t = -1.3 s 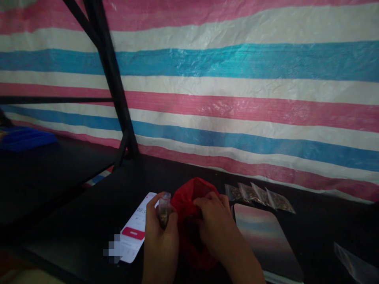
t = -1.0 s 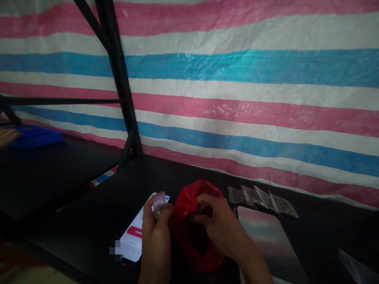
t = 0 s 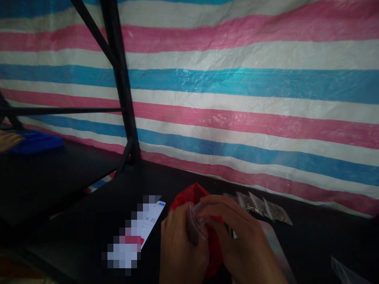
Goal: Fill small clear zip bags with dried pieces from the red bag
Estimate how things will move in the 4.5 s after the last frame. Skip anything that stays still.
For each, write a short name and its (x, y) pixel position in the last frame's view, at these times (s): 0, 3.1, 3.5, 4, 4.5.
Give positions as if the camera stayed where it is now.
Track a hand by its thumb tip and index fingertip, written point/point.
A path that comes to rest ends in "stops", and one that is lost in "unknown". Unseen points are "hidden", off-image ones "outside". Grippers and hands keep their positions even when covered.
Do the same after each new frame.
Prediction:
small clear zip bag: (195, 226) (257, 242) (252, 228) (247, 226) (250, 229)
left hand: (198, 220)/(197, 211) (240, 228)/(230, 218) (242, 215)/(238, 224) (239, 209)/(235, 215) (240, 212)/(237, 217)
right hand: (214, 216)/(194, 224) (260, 219)/(260, 225) (253, 211)/(257, 209) (248, 210)/(248, 195) (250, 215)/(254, 205)

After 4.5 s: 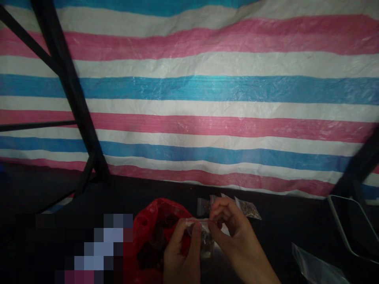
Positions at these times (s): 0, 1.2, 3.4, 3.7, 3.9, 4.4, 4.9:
small clear zip bag: (204, 239) (212, 240) (259, 219) stops
small clear zip bag: hidden hidden outside (229, 282) outside (157, 283) (147, 255)
red plastic bag of dried pieces: (159, 239) (159, 239) (159, 239) (159, 239) (159, 239) (159, 239) (165, 254)
left hand: (200, 221)/(202, 226) (207, 224)/(211, 225) unknown
right hand: (207, 222)/(210, 211) (211, 223)/(220, 209) (304, 249)/(298, 244) (236, 281)/(227, 253) outside/(203, 254) (159, 259)/(168, 257) (193, 255)/(175, 253)

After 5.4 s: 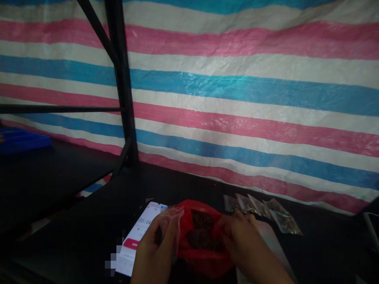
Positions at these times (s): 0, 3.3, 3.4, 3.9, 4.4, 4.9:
small clear zip bag: (172, 226) hidden hidden (174, 239) (165, 242) (177, 229)
right hand: (226, 232)/(215, 234) (232, 253)/(210, 238) (229, 254)/(206, 236) (219, 256)/(200, 241) (209, 271)/(184, 258) (210, 242)/(198, 230)

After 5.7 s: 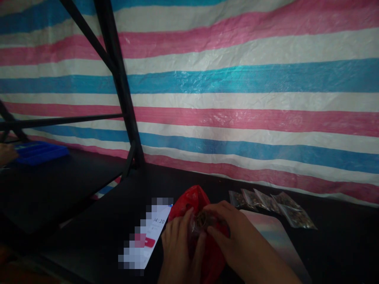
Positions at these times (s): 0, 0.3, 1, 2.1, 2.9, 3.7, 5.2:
small clear zip bag: (195, 230) (198, 233) (165, 242) (166, 233) (172, 240) (178, 227) (175, 220)
small clear measuring cup: (203, 220) (204, 226) (204, 216) (203, 224) hidden (196, 214) hidden
left hand: (197, 230)/(193, 211) (198, 234)/(198, 219) (177, 223)/(170, 217) (185, 224)/(176, 223) (182, 219)/(177, 216) (189, 218)/(185, 216) (182, 214)/(179, 214)
right hand: (212, 228)/(198, 214) (214, 236)/(188, 224) (212, 225)/(191, 215) (212, 229)/(194, 221) (208, 226)/(198, 218) (203, 224)/(192, 213) (226, 220)/(210, 212)

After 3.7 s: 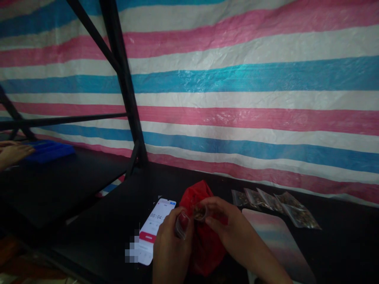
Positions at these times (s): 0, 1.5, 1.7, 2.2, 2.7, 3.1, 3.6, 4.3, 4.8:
small clear zip bag: (182, 225) (179, 218) (182, 218) (175, 218) (177, 217) (187, 223) (182, 221) (189, 205) (178, 207)
small clear measuring cup: (200, 212) hidden hidden (205, 223) (202, 213) (194, 214) (207, 218) (212, 213) hidden
left hand: (193, 215)/(189, 214) (186, 211)/(183, 212) (189, 211)/(187, 212) (184, 210)/(181, 211) (188, 206)/(183, 206) (197, 212)/(193, 208) (192, 208)/(188, 208) (196, 197)/(195, 194) (190, 198)/(191, 197)
right hand: (207, 222)/(196, 210) (229, 218)/(213, 210) (226, 220)/(212, 216) (214, 230)/(200, 228) (208, 217)/(199, 211) (204, 216)/(190, 211) (213, 217)/(199, 214) (222, 214)/(213, 205) (217, 215)/(208, 207)

